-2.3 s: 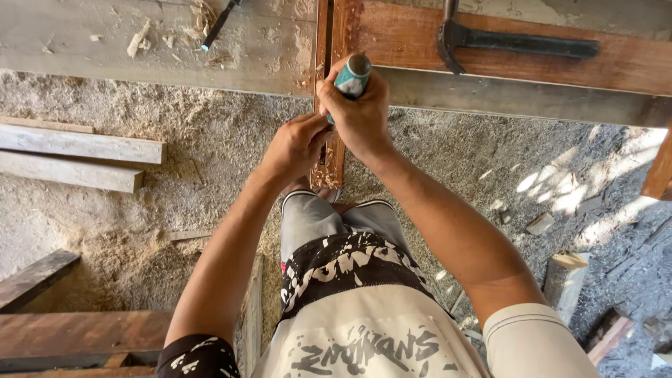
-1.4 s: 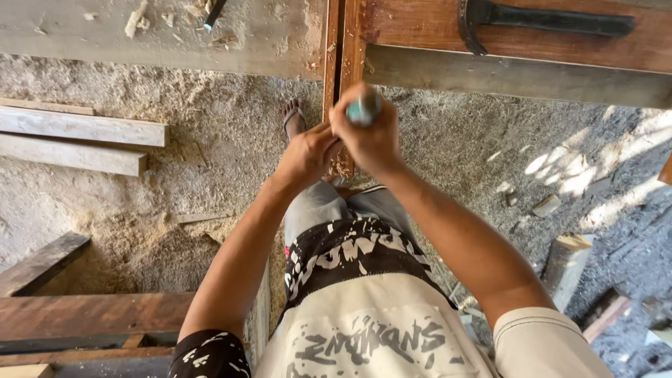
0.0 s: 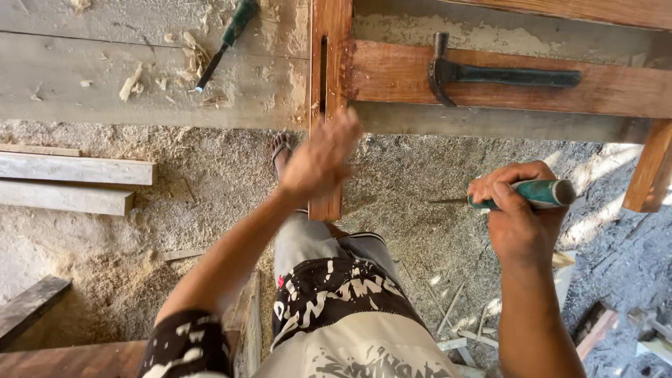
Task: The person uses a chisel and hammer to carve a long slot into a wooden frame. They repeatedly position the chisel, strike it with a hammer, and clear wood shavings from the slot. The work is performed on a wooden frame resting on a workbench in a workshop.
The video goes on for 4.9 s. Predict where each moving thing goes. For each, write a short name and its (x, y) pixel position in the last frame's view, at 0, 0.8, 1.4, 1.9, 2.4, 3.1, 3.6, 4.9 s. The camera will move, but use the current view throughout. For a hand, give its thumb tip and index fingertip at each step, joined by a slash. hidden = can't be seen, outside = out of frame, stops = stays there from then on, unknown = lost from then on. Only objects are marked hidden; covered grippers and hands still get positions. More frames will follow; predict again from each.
long chisel with worn green and grey handle: (498, 196) (479, 148) (502, 227) (409, 241) (344, 246) (312, 225) (274, 218) (301, 243)
black claw hammer: (491, 75) (491, 75) (491, 75) (491, 75) (491, 75) (491, 75) hidden outside
left hand: (349, 163)/(355, 122) (346, 235)/(337, 231) (333, 259)/(324, 263) (309, 215)/(301, 214) (325, 231)/(338, 227) (312, 246)/(321, 239) (274, 228)/(285, 222) (300, 257)/(310, 254)
right hand: (499, 187)/(503, 189) (520, 146)/(507, 138) (514, 275)/(499, 237) (410, 277)/(414, 248) (346, 293)/(354, 271) (470, 99)/(481, 63) unknown

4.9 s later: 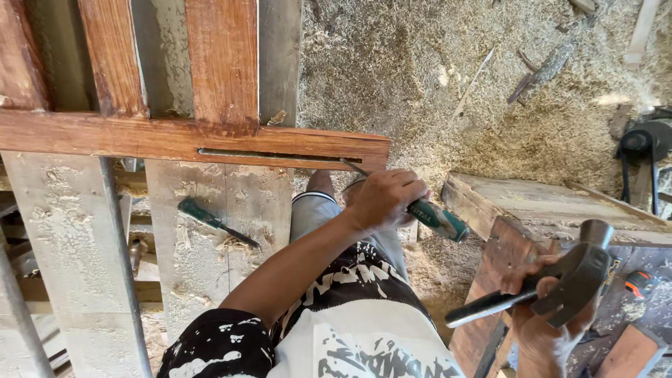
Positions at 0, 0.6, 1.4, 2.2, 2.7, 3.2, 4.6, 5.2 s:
long chisel with worn green and grey handle: (407, 203) (408, 184) (389, 188) (411, 192) (408, 208) (401, 196) (421, 211) (408, 176)
black claw hammer: (536, 291) (547, 284) (546, 257) (515, 296) (504, 331) (526, 332) (518, 301) (582, 330)
left hand: (423, 205)/(421, 198) (434, 178)/(420, 178) (420, 185)/(404, 183) (425, 196)/(417, 198) (430, 208)/(417, 207) (416, 192)/(409, 190) (444, 209)/(428, 204) (433, 169)/(415, 176)
right hand: (547, 282)/(557, 273) (537, 260)/(528, 250) (565, 245)/(560, 241) (541, 290)/(521, 271) (525, 328)/(507, 303) (531, 323)/(519, 297) (543, 302)/(517, 286) (574, 298)/(553, 282)

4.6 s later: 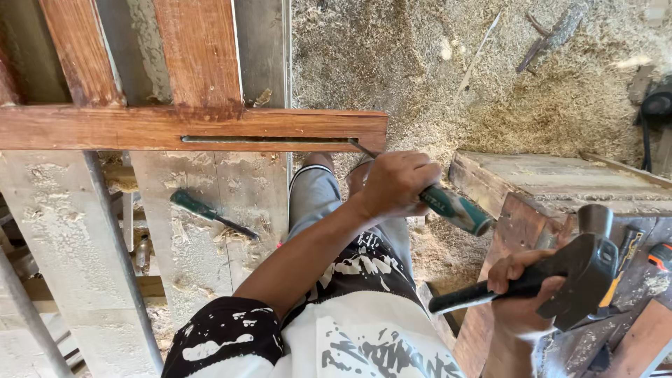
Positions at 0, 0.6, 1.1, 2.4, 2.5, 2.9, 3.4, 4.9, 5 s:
long chisel with worn green and grey handle: (423, 190) (411, 158) (408, 168) (422, 142) (419, 145) (429, 188) (415, 190) (402, 166) (401, 169)
black claw hammer: (533, 281) (609, 313) (570, 259) (517, 280) (515, 285) (515, 291) (515, 296) (481, 233) (490, 222)
left hand: (448, 186)/(431, 182) (434, 142)/(415, 151) (425, 160)/(416, 160) (431, 153)/(420, 160) (433, 152)/(423, 158) (446, 179)/(429, 177) (435, 182)/(426, 178) (416, 170)/(412, 163) (421, 170)/(412, 165)
right hand: (562, 281)/(532, 265) (598, 276)/(572, 259) (562, 225)/(554, 205) (540, 273)/(521, 258) (540, 276)/(518, 263) (535, 284)/(512, 267) (532, 295)/(509, 273) (486, 209)/(485, 207) (503, 201)/(498, 201)

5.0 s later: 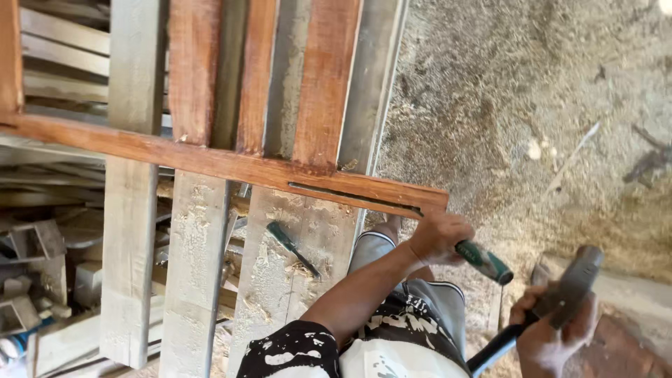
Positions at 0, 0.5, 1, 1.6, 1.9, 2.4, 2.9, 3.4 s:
long chisel with worn green and grey handle: (462, 247) (462, 251) (440, 250) (440, 250) (440, 250) hidden hidden hidden
black claw hammer: (541, 310) (561, 294) outside outside outside outside outside hidden
left hand: (476, 246)/(466, 239) (461, 256)/(464, 239) (422, 243)/(424, 216) (347, 300)/(346, 294) (300, 199)/(301, 199) outside outside outside
right hand: (555, 291)/(551, 291) (552, 258)/(555, 254) (648, 171)/(659, 163) (592, 21)/outside outside outside outside outside

